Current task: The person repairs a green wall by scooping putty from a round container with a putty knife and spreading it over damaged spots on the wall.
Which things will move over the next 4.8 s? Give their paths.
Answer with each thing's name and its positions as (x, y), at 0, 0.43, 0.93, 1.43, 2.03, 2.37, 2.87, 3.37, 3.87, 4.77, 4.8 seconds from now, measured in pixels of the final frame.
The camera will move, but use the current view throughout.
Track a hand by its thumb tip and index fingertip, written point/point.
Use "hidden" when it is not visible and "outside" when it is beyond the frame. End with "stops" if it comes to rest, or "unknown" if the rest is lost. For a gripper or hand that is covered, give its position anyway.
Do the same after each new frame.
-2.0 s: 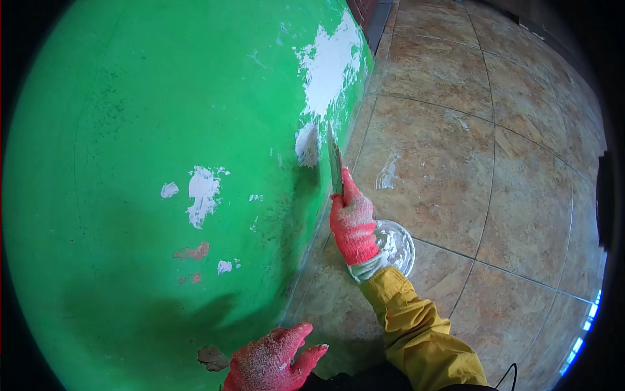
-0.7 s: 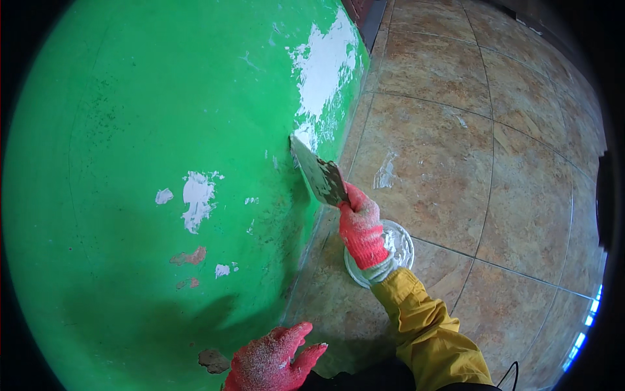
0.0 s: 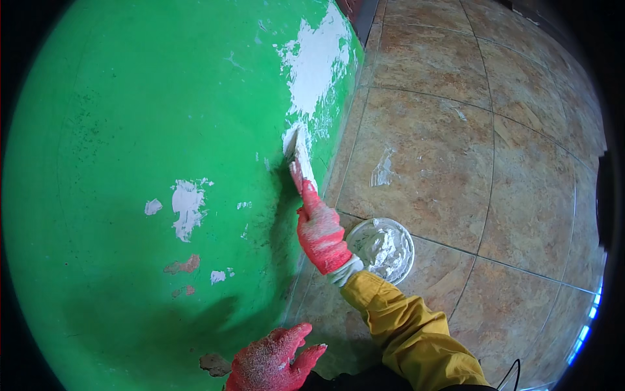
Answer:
red-brown putty knife: (301, 161) (300, 178) (326, 169) (306, 160) (302, 185) (321, 184) (303, 161) (303, 186) (326, 163) (313, 165) (312, 165)
left hand: (320, 349)/(308, 329) (317, 352)/(306, 331) (314, 354)/(301, 336) (313, 354)/(301, 334) (314, 355)/(303, 334) (313, 357)/(300, 337) (313, 358)/(300, 339) (313, 359)/(300, 340) stops
right hand: (306, 211)/(309, 180) (303, 227)/(309, 195) (334, 202)/(340, 173) (314, 206)/(314, 180) (307, 231)/(304, 205) (328, 220)/(333, 192) (307, 205)/(309, 176) (303, 229)/(303, 200) (338, 190)/(342, 165) (336, 201)/(331, 176) (335, 202)/(330, 178)

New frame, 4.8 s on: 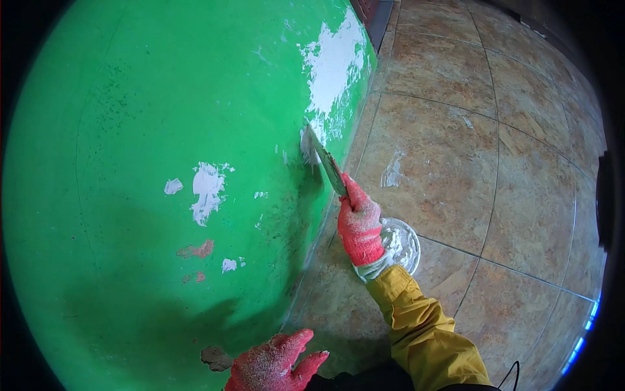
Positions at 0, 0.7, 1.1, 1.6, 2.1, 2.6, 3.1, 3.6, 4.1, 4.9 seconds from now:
red-brown putty knife: (328, 162) (343, 176) (338, 172) (344, 175) (352, 169) (336, 166) (357, 169) (344, 144) (322, 192) (311, 276)
left hand: (322, 355)/(311, 334) (320, 356)/(309, 335) (323, 357)/(313, 338) (322, 358)/(311, 338) (326, 356)/(314, 335) (327, 354)/(317, 335) (328, 354)/(316, 333) (333, 356)/(319, 334) (320, 354)/(303, 337) outside/(290, 377)
right hand: (348, 199)/(345, 175) (355, 203)/(354, 181) (348, 198)/(348, 175) (357, 198)/(353, 177) (363, 195)/(362, 171) (354, 191)/(351, 169) (368, 197)/(369, 172) (361, 167)/(357, 145) (360, 221)/(351, 193) (359, 323)/(345, 283)

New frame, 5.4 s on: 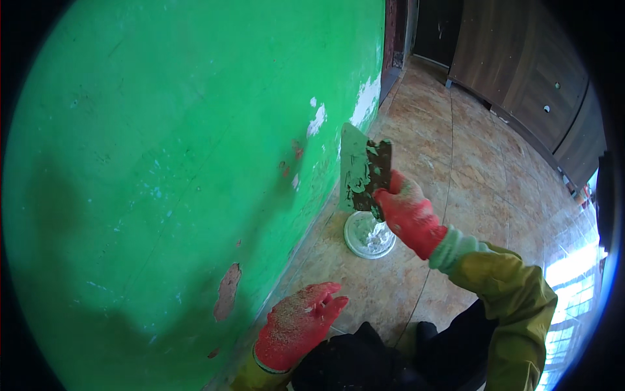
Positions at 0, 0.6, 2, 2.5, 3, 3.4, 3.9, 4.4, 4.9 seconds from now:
red-brown putty knife: (364, 172) (317, 168) (301, 189) (310, 175) (306, 178) (305, 178) (317, 186) (359, 187) (329, 214)
left hand: (344, 304)/(336, 290) (293, 334)/(289, 327) (300, 336)/(301, 333) (302, 331)/(301, 323) (312, 325)/(308, 318) (316, 324)/(311, 318) (322, 312)/(317, 303) (372, 263)/(371, 259) (314, 249)/(318, 260)
right hand: (378, 194)/(370, 179) (317, 218)/(325, 190) (297, 232)/(299, 203) (320, 220)/(325, 190) (322, 226)/(322, 194) (318, 225)/(316, 195) (331, 224)/(329, 197) (393, 197)/(382, 185) (338, 247)/(340, 225)

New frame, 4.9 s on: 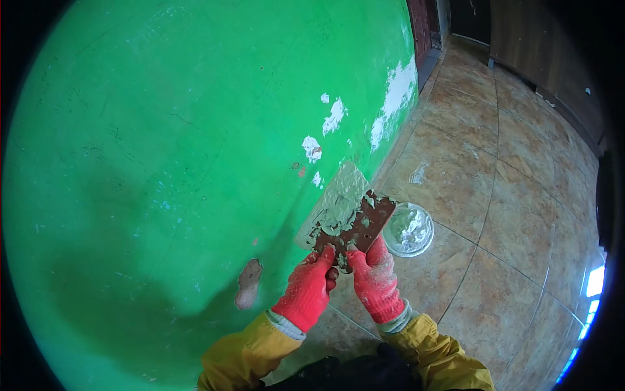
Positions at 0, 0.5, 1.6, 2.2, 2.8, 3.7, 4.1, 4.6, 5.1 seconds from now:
red-brown putty knife: (346, 215) (323, 183) (312, 189) (340, 203) (435, 243) (435, 245) (423, 279) (405, 283) (417, 276)
left hand: (329, 250)/(333, 260) (306, 326)/(320, 325) (266, 340)/(283, 340) (273, 330)/(291, 333) (312, 323)/(323, 321) (332, 308)/(340, 311) (359, 300)/(363, 304) (361, 291)/(365, 299) (360, 294)/(364, 301)
right hand: (353, 249)/(358, 226) (325, 240)/(334, 208) (317, 226)/(306, 206) (349, 247)/(350, 225) (457, 255)/(454, 244) (454, 254)/(451, 246) (438, 283)/(436, 282) (411, 301)/(414, 296) (416, 297)/(423, 290)

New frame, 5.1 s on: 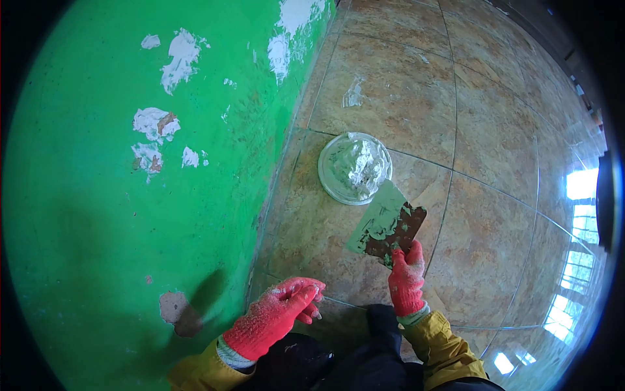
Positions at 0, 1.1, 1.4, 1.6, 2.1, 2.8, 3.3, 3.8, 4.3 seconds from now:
red-brown putty knife: (388, 224) (412, 178) (406, 163) (406, 171) (413, 158) (409, 133) (406, 114) (411, 119) (414, 145)
left hand: (312, 288)/(323, 290) (323, 271)/(330, 273) (350, 212)/(348, 212) (347, 199)/(339, 198) (331, 190)/(314, 176) (327, 186)/(314, 161) (325, 181)/(316, 156) stops
right hand: (392, 252)/(399, 240) (430, 194)/(433, 179) (434, 167)/(427, 152) (435, 172)/(425, 161) (442, 157)/(435, 145) (437, 125)/(430, 116) (427, 104)/(414, 94) (424, 104)/(412, 98) (440, 139)/(432, 130)

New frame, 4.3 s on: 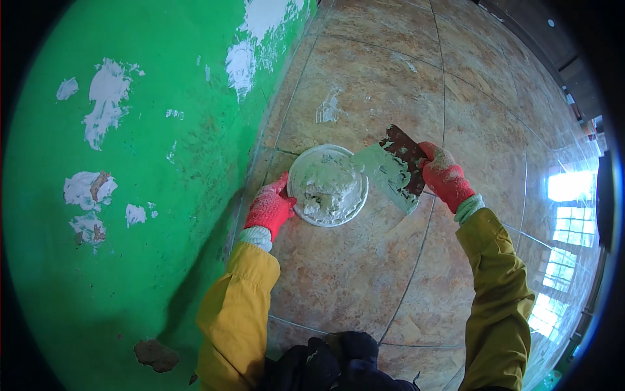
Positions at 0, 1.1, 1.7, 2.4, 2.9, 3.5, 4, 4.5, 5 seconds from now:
red-brown putty knife: (393, 167) (380, 163) (343, 202) (148, 223) (122, 220) (147, 236) (148, 197) (158, 228) (155, 225)
left hand: (293, 203)/(288, 175) (293, 202)/(285, 187) (267, 302)/(259, 273) outside outside outside outside stops
right hand: (422, 162)/(414, 151) (410, 153)/(400, 145) (390, 229)/(375, 194) (194, 281)/(176, 246) (154, 285)/(135, 248) (196, 302)/(177, 265) (197, 265)/(170, 232) (205, 283)/(173, 258) (196, 273)/(175, 235)

